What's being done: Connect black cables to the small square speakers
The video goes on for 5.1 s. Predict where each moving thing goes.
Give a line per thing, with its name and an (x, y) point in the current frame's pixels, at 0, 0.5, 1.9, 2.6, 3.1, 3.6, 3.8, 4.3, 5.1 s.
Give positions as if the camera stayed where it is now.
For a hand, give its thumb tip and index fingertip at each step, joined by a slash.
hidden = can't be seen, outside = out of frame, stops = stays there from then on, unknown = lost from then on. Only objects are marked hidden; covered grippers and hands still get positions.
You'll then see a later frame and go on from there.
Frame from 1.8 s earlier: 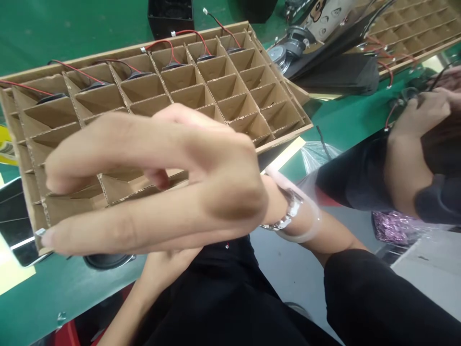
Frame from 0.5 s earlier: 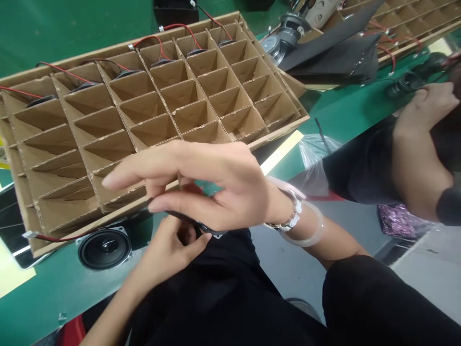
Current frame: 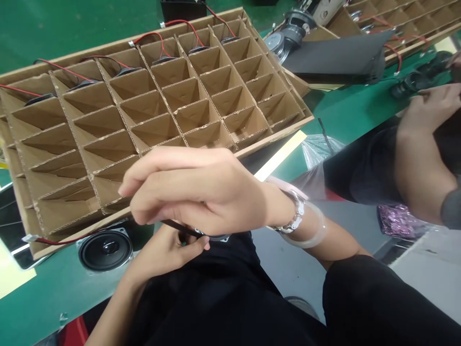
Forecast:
small square black speaker: (218, 231) (215, 225) (217, 222) (215, 225) (214, 227) (209, 224) (209, 225) (210, 224) (212, 224)
thin black foam strip: (180, 228) (182, 222) (188, 212) (192, 221) (195, 228) (189, 228) (191, 231) (193, 224) (197, 215)
left hand: (208, 237)/(202, 243) (207, 238)/(207, 241) (205, 224)/(202, 214) (203, 233)/(206, 232) (205, 237)/(201, 236) (202, 237)/(199, 219) (205, 241)/(202, 239) (206, 244)/(210, 244) (199, 223)/(205, 205)
right hand: (163, 191)/(145, 218) (158, 193)/(142, 205) (178, 189)/(154, 185) (174, 205)/(132, 219) (182, 203)/(154, 208) (180, 212)/(158, 213) (179, 216)/(156, 214) (180, 230)/(160, 236) (204, 199)/(191, 187)

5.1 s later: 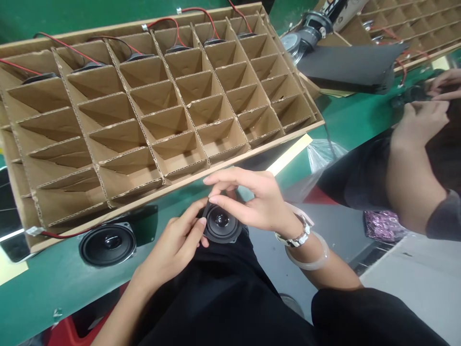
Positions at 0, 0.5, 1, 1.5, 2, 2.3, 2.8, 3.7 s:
small square black speaker: (222, 221) (220, 221) (218, 223) (218, 223) (224, 218) (227, 215) (232, 207) (237, 205)
thin black foam strip: (206, 211) (202, 215) (202, 220) (204, 214) hidden hidden hidden hidden
left hand: (206, 220)/(212, 201) (204, 219)/(203, 214) (206, 225)/(204, 223) (203, 216)/(202, 215) (208, 223)/(205, 224) (205, 222)/(204, 220) stops
right hand: (217, 196)/(206, 183) (211, 205)/(200, 194) (204, 207)/(189, 199) (209, 204)/(205, 204) (219, 224)/(221, 186) (231, 217)/(223, 192) (235, 184)/(221, 181) (220, 184)/(209, 186)

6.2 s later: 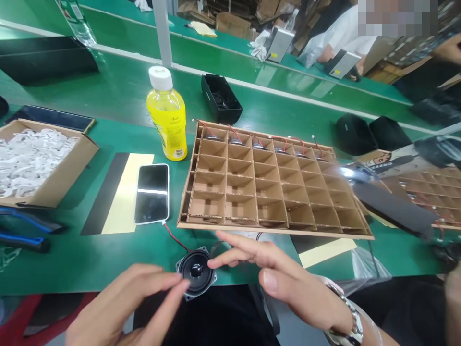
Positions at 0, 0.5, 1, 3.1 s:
small square black speaker: (196, 272) (201, 269) (200, 270) (195, 283)
thin black foam strip: (217, 249) (244, 302) (253, 254) (204, 236)
left hand: (180, 283)/(175, 275) (192, 250)/(189, 252) (190, 247)/(187, 239) (183, 278)/(197, 263)
right hand: (256, 271)/(218, 232) (281, 298)/(247, 222) (316, 249)/(310, 251) (272, 184)/(229, 211)

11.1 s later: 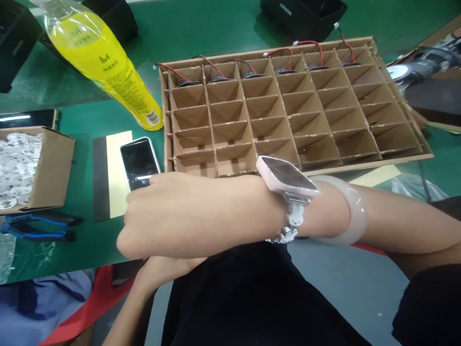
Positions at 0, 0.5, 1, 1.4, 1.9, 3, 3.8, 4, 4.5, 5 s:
left hand: (202, 248)/(198, 243) (203, 236)/(200, 254) (205, 240)/(200, 248) (205, 235)/(204, 242) (202, 224)/(206, 212) unknown
right hand: (161, 221)/(166, 235) (173, 209)/(180, 217) (165, 226)/(169, 236) (191, 202)/(185, 208) (194, 204)/(193, 210) (183, 234)/(188, 239) (194, 222)/(199, 224) (196, 225)/(203, 224) (196, 226)/(206, 233) (223, 219)/(215, 210)

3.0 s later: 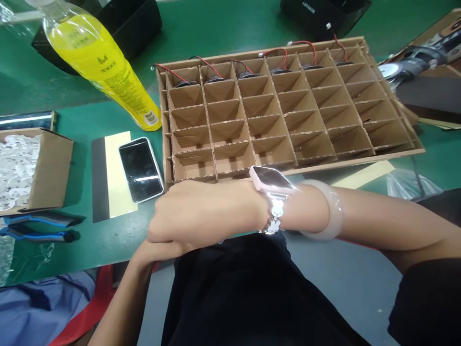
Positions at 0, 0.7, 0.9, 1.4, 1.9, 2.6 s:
small square black speaker: hidden (218, 238) (218, 238) (217, 231) (215, 224) (212, 225)
right hand: (182, 230)/(187, 236) (192, 220)/(198, 221) (195, 222)/(202, 221) (195, 223)/(205, 230) (221, 215)/(214, 207) (208, 200)/(199, 210)

